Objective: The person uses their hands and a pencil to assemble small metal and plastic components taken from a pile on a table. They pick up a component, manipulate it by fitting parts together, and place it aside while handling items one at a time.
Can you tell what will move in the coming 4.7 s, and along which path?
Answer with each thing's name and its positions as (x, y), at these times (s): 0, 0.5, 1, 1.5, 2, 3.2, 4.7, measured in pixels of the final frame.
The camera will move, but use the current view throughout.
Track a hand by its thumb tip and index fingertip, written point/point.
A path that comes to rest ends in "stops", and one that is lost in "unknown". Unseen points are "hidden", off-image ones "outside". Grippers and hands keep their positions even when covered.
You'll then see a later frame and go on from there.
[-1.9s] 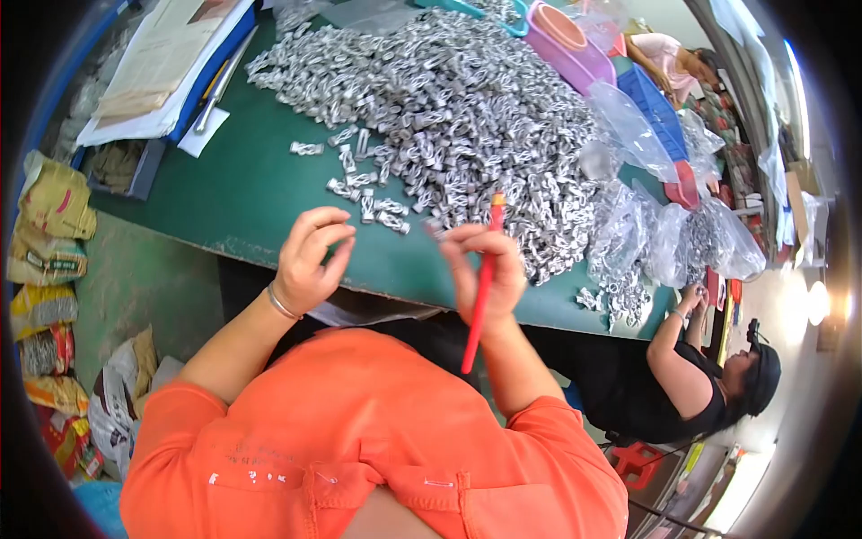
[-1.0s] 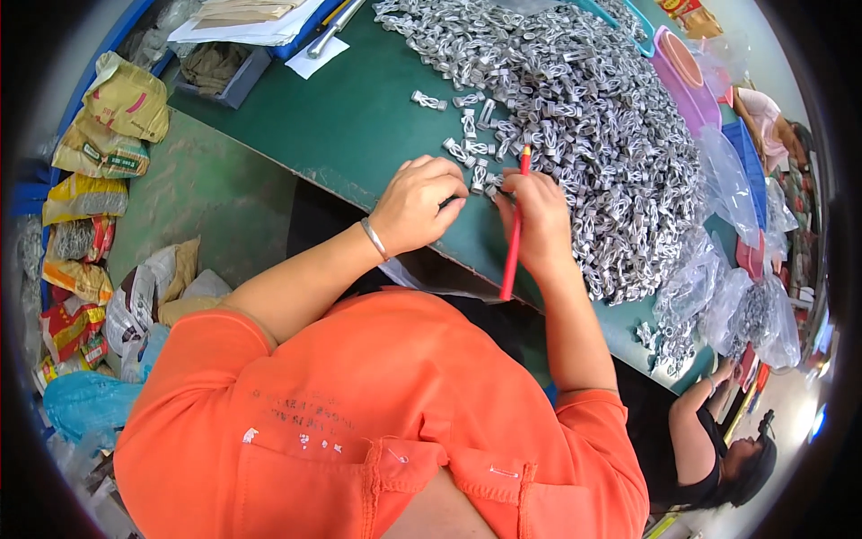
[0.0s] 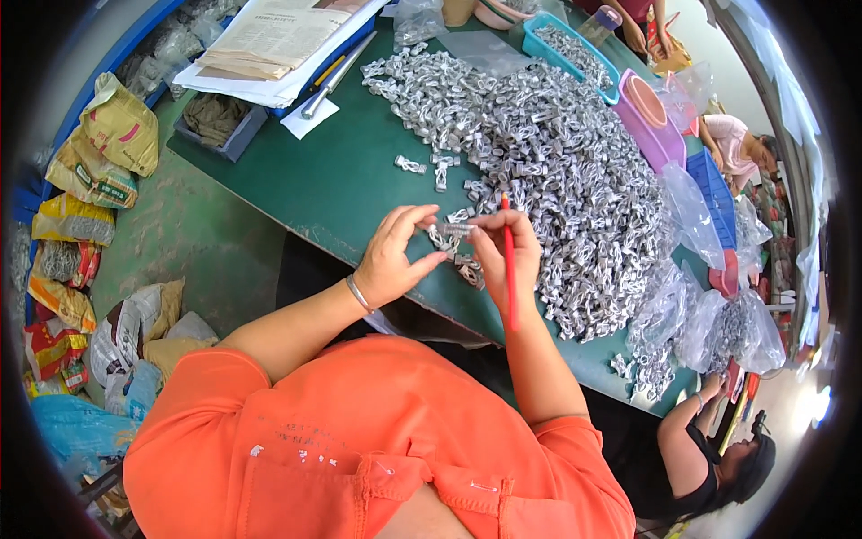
red pencil: (509, 261) (524, 312) (524, 329) (485, 317) (562, 144) (475, 299) (445, 271)
silver metal component: (455, 230) (466, 275) (476, 284) hidden hidden hidden hidden
left hand: (436, 243)/(433, 212) (452, 284)/(456, 263) (458, 295)/(466, 270) (445, 250)/(463, 259) (437, 247)/(436, 250) (440, 244)/(447, 235) (426, 228)/(446, 208)
right hand: (476, 227)/(488, 224) (490, 283)/(500, 276) (481, 303)/(520, 292) (458, 293)/(462, 288) (564, 119)/(572, 120) (453, 277)/(473, 275) (423, 246)/(441, 238)

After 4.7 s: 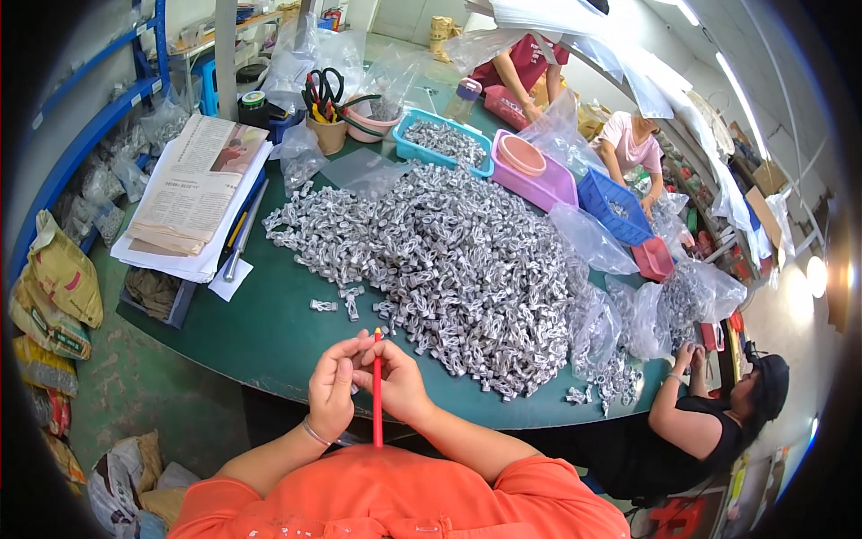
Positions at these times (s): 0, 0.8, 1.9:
red pencil: (377, 388) (408, 394) (422, 403)
silver metal component: hidden (380, 366) (395, 389)
left hand: (346, 362)/(358, 340) (369, 372)/(371, 363) (380, 389)/(391, 375)
right hand: (352, 374)/(364, 363) (382, 372)/(403, 369) (386, 395)/(413, 393)

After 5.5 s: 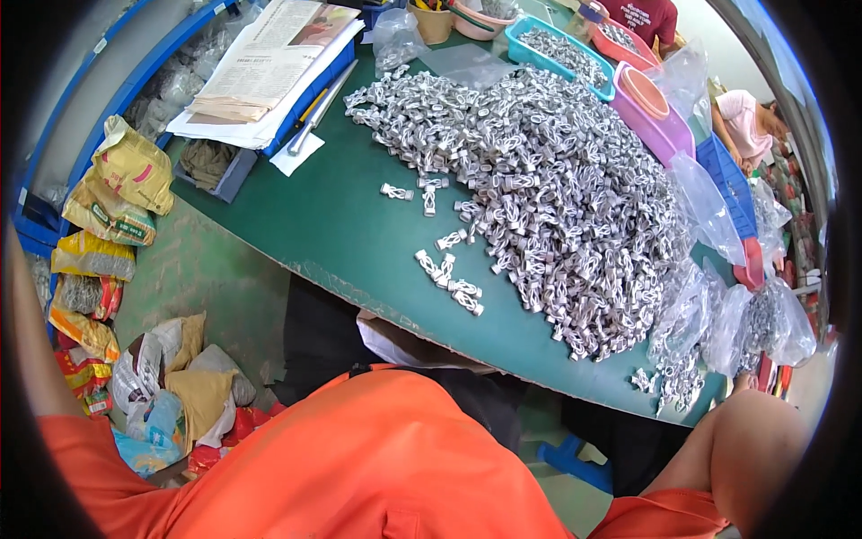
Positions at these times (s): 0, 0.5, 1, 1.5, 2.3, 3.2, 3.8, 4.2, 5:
red pencil: hidden hidden (620, 381) (537, 357) (540, 351) (720, 173) (510, 340) (511, 345) (449, 337)

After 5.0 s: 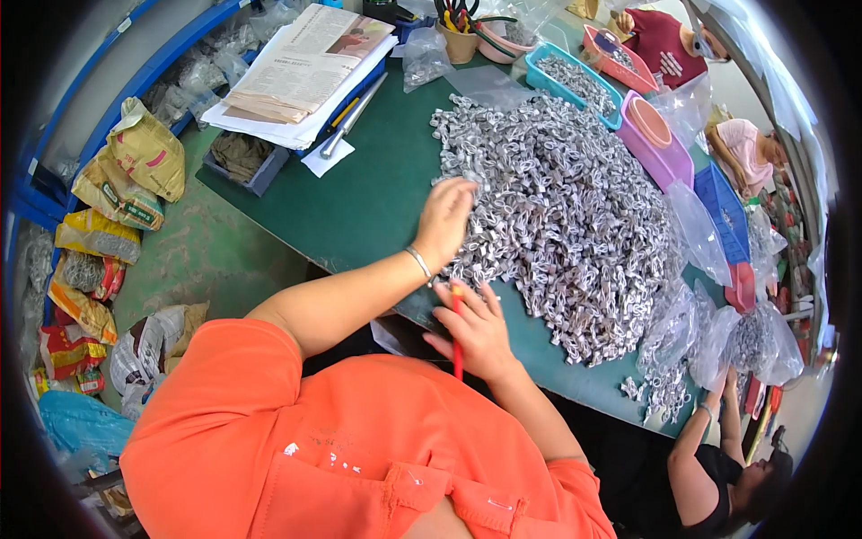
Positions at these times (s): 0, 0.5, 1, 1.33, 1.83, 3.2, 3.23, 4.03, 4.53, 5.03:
red pencil: (457, 334) (519, 359) (524, 366) (523, 370) (526, 367) (540, 389) (544, 397) (490, 419) (487, 418) (512, 387)
pile of silver metal components: (559, 218) (557, 220) (556, 235) (544, 256) stops
silver metal component: hidden hidden hidden (524, 333) (526, 329) (535, 336) (529, 342) (453, 379) (457, 378) hidden
left hand: (469, 196)/(475, 191) (452, 285)/(434, 203) (468, 314)/(442, 229) (473, 339)/(467, 275) (407, 346)/(416, 331) (426, 378)/(446, 369) (425, 379)/(446, 368) (439, 380)/(449, 368) (438, 379)/(447, 365) (431, 364)/(436, 360)
right hand: (439, 330)/(450, 313) (513, 329)/(519, 325) (530, 332)/(535, 333) (527, 337)/(533, 337) (537, 336)/(543, 335) (538, 347)/(548, 358) (543, 351)/(552, 365) (467, 387)/(484, 390) (463, 389)/(489, 393) (520, 349)/(525, 359)

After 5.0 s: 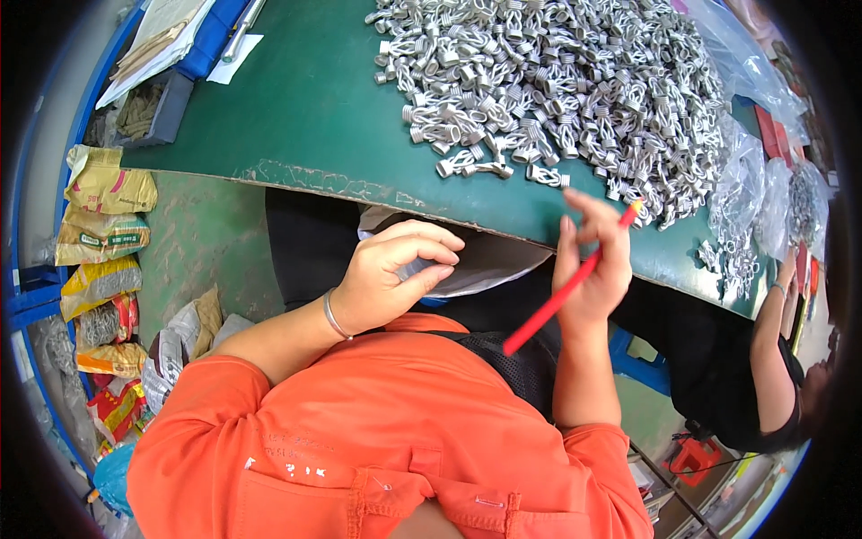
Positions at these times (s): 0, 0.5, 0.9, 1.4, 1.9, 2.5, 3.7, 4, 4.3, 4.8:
red pencil: (571, 279) (537, 294) (534, 299) (524, 227) (522, 276) (534, 285) (529, 278) (513, 198) (507, 194) (528, 265)
silver metal component: (547, 177) (498, 250) (486, 257) hidden hidden hidden hidden hidden hidden hidden
silver metal component: (489, 168) (489, 168) (489, 168) (489, 168) (474, 231) (465, 247) hidden hidden hidden hidden
silver metal component: (459, 162) (459, 162) (459, 162) (459, 162) (459, 162) (459, 162) (481, 251) hidden hidden hidden
silver metal component: hidden hidden hidden hidden (498, 153) (498, 153) (498, 153) (498, 153) (495, 151) (479, 215)
left hand: (444, 270)/(449, 261) (464, 266)/(478, 240) (464, 268)/(468, 241) (451, 258)/(453, 249) (449, 246)/(454, 221) (455, 251)/(452, 231) (452, 262)/(456, 250) (445, 230)/(454, 223) (443, 216)/(451, 184) (453, 223)/(461, 199)
right hand: (568, 219)/(582, 232) (513, 259)/(546, 271) (513, 262)/(541, 264) (518, 191)/(539, 198) (496, 239)/(527, 249) (508, 245)/(541, 262) (499, 248)/(532, 253) (506, 175)/(524, 176) (499, 173)/(516, 171) (500, 226)/(534, 233)

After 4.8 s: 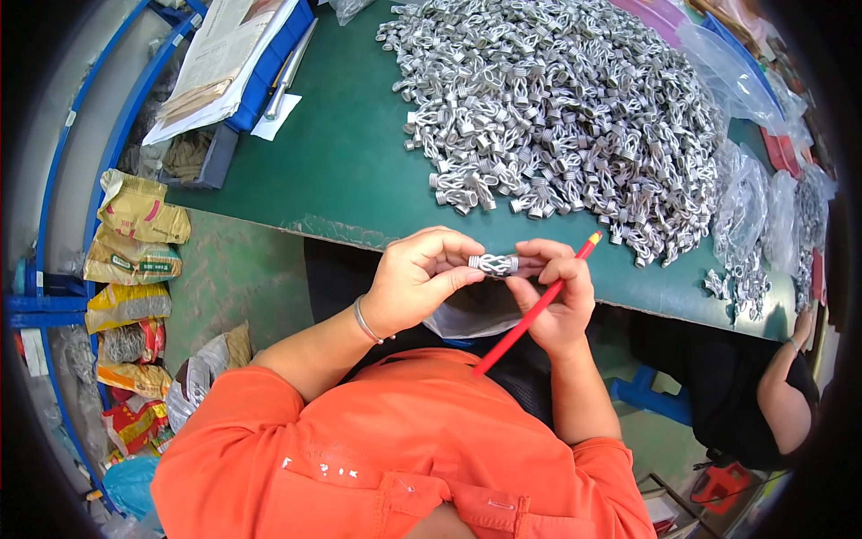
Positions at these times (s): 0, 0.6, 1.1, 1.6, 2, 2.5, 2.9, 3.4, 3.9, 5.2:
red pencil: (537, 306) (526, 303) (534, 288) (541, 295) (546, 291) (545, 317) (514, 274) (536, 301) (522, 284) (513, 258)
silver metal component: hidden hidden (501, 244) (498, 251) (504, 259) (504, 288) hidden hidden hidden hidden
silver metal component: hidden hidden hidden hidden (496, 246) (496, 246) (486, 252) (496, 267) hidden hidden
left hand: (472, 272)/(478, 250) (466, 209)/(464, 186) (488, 237)/(487, 226) (473, 257)/(480, 238) (479, 270)/(485, 246) (485, 312)/(480, 290) (462, 280)/(468, 258) (472, 281)/(475, 255) (465, 298)/(471, 281) (460, 301)/(464, 287)
right hand: (512, 272)/(542, 277) (507, 271)/(529, 282) (516, 256)/(541, 261) (518, 263)/(545, 268) (518, 269)/(552, 270) (515, 291)/(551, 292) (504, 261)/(519, 259) (520, 264)/(544, 269) (500, 266)/(525, 269) (500, 234)/(521, 230)

